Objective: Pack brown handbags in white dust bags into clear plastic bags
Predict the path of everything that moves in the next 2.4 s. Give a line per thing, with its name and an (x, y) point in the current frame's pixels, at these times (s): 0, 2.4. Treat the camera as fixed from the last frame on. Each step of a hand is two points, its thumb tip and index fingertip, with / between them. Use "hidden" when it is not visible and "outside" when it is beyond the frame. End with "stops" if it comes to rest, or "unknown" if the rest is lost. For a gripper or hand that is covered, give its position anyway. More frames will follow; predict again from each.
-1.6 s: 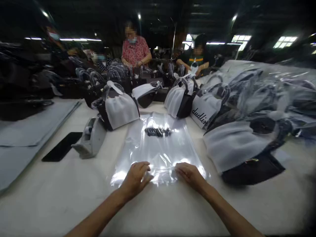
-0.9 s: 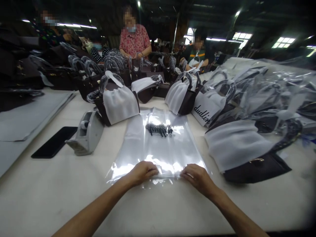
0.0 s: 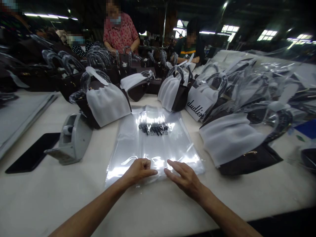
clear plastic bag with black logo: (154, 145) (144, 135)
left hand: (158, 172)/(145, 172) (152, 159)/(160, 155)
right hand: (171, 175)/(166, 171) (162, 131)/(168, 123)

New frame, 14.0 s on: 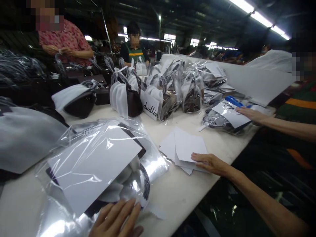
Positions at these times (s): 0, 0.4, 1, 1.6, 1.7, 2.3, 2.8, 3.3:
brown handbag in white wrap: (101, 172) (93, 160) (88, 163) (88, 158) (87, 159) (76, 158) (76, 146) outside
clear plastic bag with black logo: (96, 168) (87, 166) (96, 172) (95, 166) (94, 165) (87, 161) (76, 146) outside
white cardboard sheet: (94, 168) (77, 155) (75, 155) (75, 150) (73, 151) (65, 151) (60, 144) hidden
white cardboard sheet with brown back: (191, 146) (180, 161) (145, 212) (109, 212) (116, 189) (88, 195) (73, 173) hidden
left hand: (132, 214)/(138, 204) (112, 195)/(114, 188) (112, 185)/(111, 185) (106, 181)/(110, 178) (105, 184)/(109, 178) (96, 174)/(101, 169) (78, 160)/(83, 160) unknown

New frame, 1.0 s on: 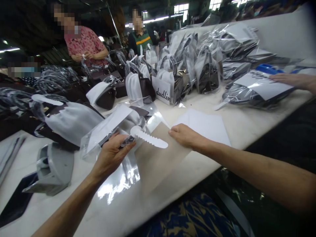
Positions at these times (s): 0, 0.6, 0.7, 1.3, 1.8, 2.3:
brown handbag in white wrap: (118, 129) (117, 127) (116, 127) (110, 126) (108, 122) (50, 93)
clear plastic bag with black logo: (123, 135) (122, 132) (122, 133) (117, 130) (108, 122) (39, 113)
white cardboard sheet: (109, 126) (108, 124) (107, 124) (102, 124) (98, 122) hidden
white cardboard sheet with brown back: (159, 157) (134, 152) (138, 145) (121, 148) (110, 133) outside
left hand: (135, 143)/(135, 144) (131, 141)/(133, 140) (130, 142)/(133, 140) (124, 136)/(126, 134) (111, 126)/(114, 128) outside/(6, 71)
right hand: (168, 133)/(171, 140) (155, 142)/(155, 142) (156, 135)/(156, 137) (137, 139)/(140, 143) (145, 132)/(140, 129) (92, 96)/(99, 99)

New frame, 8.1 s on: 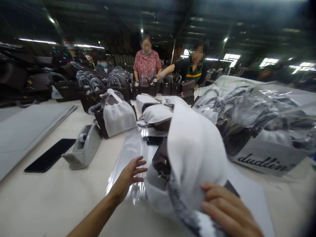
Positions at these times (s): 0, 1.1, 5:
brown gold-clasp handbag in white wrap: hidden (177, 192) (170, 173)
left hand: (135, 161)/(144, 159) (155, 161)/(160, 154) (143, 202)/(145, 194)

